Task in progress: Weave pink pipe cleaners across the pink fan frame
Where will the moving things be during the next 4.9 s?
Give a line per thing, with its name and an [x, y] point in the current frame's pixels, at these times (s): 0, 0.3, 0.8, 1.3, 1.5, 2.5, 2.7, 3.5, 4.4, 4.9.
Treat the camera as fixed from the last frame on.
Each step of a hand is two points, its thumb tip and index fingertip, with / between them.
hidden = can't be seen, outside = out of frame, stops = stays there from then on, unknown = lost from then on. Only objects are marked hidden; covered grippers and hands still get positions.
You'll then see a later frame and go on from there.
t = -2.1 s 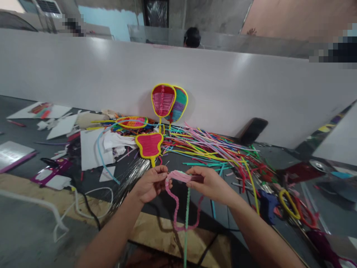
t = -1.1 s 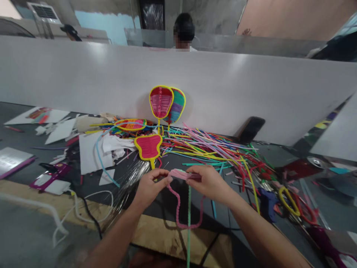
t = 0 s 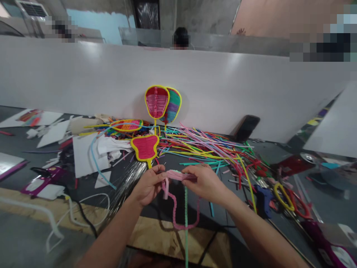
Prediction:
pink pipe-cleaner fan frame with green stem: [186, 196] [184, 195] [186, 193] [188, 192] [191, 193] [193, 194] [193, 193] [196, 194] [175, 160] [182, 162]
left hand: [169, 174]/[164, 171] [166, 175]/[166, 169] [169, 173]/[169, 169] [176, 171]/[175, 171] [181, 172]/[178, 173] [193, 178]/[193, 163] [193, 175]/[194, 164] [185, 190]/[188, 184] [183, 177]/[184, 169] [188, 183]/[190, 176]
right hand: [185, 181]/[181, 178] [200, 166]/[194, 158] [206, 177]/[203, 184] [206, 177]/[202, 178] [199, 180]/[197, 176] [195, 181]/[199, 183] [194, 179]/[197, 182] [201, 174]/[199, 179] [203, 174]/[199, 170] [198, 182]/[192, 178]

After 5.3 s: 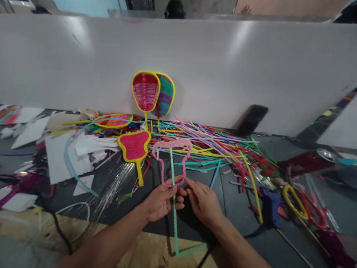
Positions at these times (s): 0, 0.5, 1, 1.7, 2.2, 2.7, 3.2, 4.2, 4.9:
pink pipe-cleaner fan frame with green stem: [172, 162] [190, 175] [190, 176] [182, 170] [180, 171] [181, 171] [187, 176] [179, 220] [165, 221]
left hand: [179, 188]/[183, 179] [189, 207]/[196, 197] [187, 198]/[194, 197] [185, 199]/[183, 196] [186, 198]/[183, 197] [187, 201]/[183, 199] [190, 209]/[185, 207] [185, 187]/[186, 176] [184, 190]/[184, 191]
right hand: [190, 191]/[183, 182] [200, 180]/[196, 181] [202, 179]/[197, 178] [188, 197]/[188, 193] [188, 195]/[188, 192] [191, 190]/[190, 189] [199, 182]/[197, 182] [200, 189]/[189, 187] [196, 191]/[191, 184]

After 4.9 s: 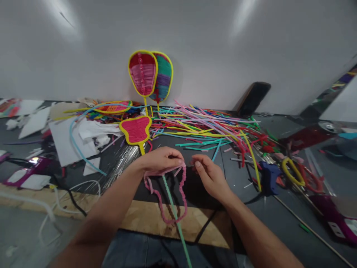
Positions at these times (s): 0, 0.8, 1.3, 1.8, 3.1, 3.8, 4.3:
left hand: [184, 163]/[184, 166] [187, 164]/[188, 167] [187, 162]/[185, 162] [186, 163]/[185, 164] [190, 167]/[189, 168] [188, 165]/[186, 168] [187, 164]/[184, 167]
right hand: [196, 164]/[191, 159] [184, 176]/[182, 167] [189, 171]/[186, 171] [191, 162]/[194, 166] [189, 167]/[192, 172] [190, 165]/[191, 171] [195, 158]/[188, 165]

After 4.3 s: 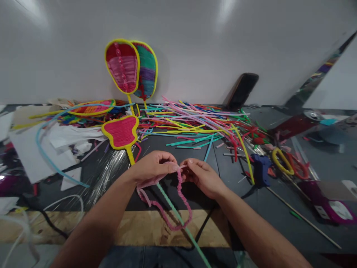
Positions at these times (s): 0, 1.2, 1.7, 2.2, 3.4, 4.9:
pink pipe-cleaner fan frame with green stem: [165, 197] [165, 200] [165, 200] [153, 199] [164, 195] [172, 192]
scissors with yellow and red handles: [285, 161] hidden [289, 162] hidden hidden [223, 168]
left hand: [179, 167]/[176, 169] [172, 160]/[176, 172] [173, 172]/[175, 172] [155, 163]/[159, 162] [168, 161]/[168, 162] [183, 162]/[177, 168]

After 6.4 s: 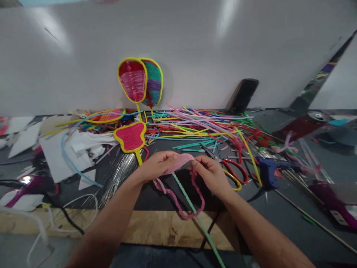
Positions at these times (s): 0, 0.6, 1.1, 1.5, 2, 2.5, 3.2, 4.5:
pink pipe-cleaner fan frame with green stem: [181, 187] [182, 192] [187, 198] [192, 183] [199, 196] [200, 190] [204, 191] [205, 190]
left hand: [181, 159]/[183, 161] [182, 175]/[183, 172] [185, 181]/[182, 180] [182, 162]/[183, 158] [188, 168]/[189, 170] [185, 158]/[187, 167] [189, 163]/[186, 172] [186, 166]/[186, 166]
right hand: [191, 161]/[192, 169] [191, 162]/[187, 165] [190, 169]/[190, 174] [200, 156]/[199, 162] [195, 168]/[192, 172] [199, 163]/[198, 170] [193, 168]/[187, 159] [203, 161]/[196, 154]

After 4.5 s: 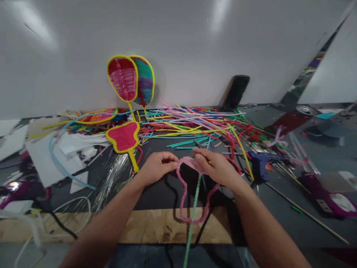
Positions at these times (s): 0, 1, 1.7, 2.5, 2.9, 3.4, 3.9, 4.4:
pink pipe-cleaner fan frame with green stem: [198, 188] [178, 166] [180, 170] [185, 174] [197, 188] stops
left hand: [179, 165]/[179, 165] [157, 149]/[156, 149] [162, 149]/[162, 156] [167, 153]/[169, 162] [178, 161]/[181, 165] [177, 167]/[180, 164] [179, 162]/[179, 166] [179, 161]/[179, 159]
right hand: [195, 159]/[189, 153] [202, 147]/[197, 151] [200, 145]/[195, 150] [199, 149]/[197, 141] [186, 162]/[182, 156] [187, 161]/[183, 155] [187, 160]/[183, 154] [189, 159]/[185, 152]

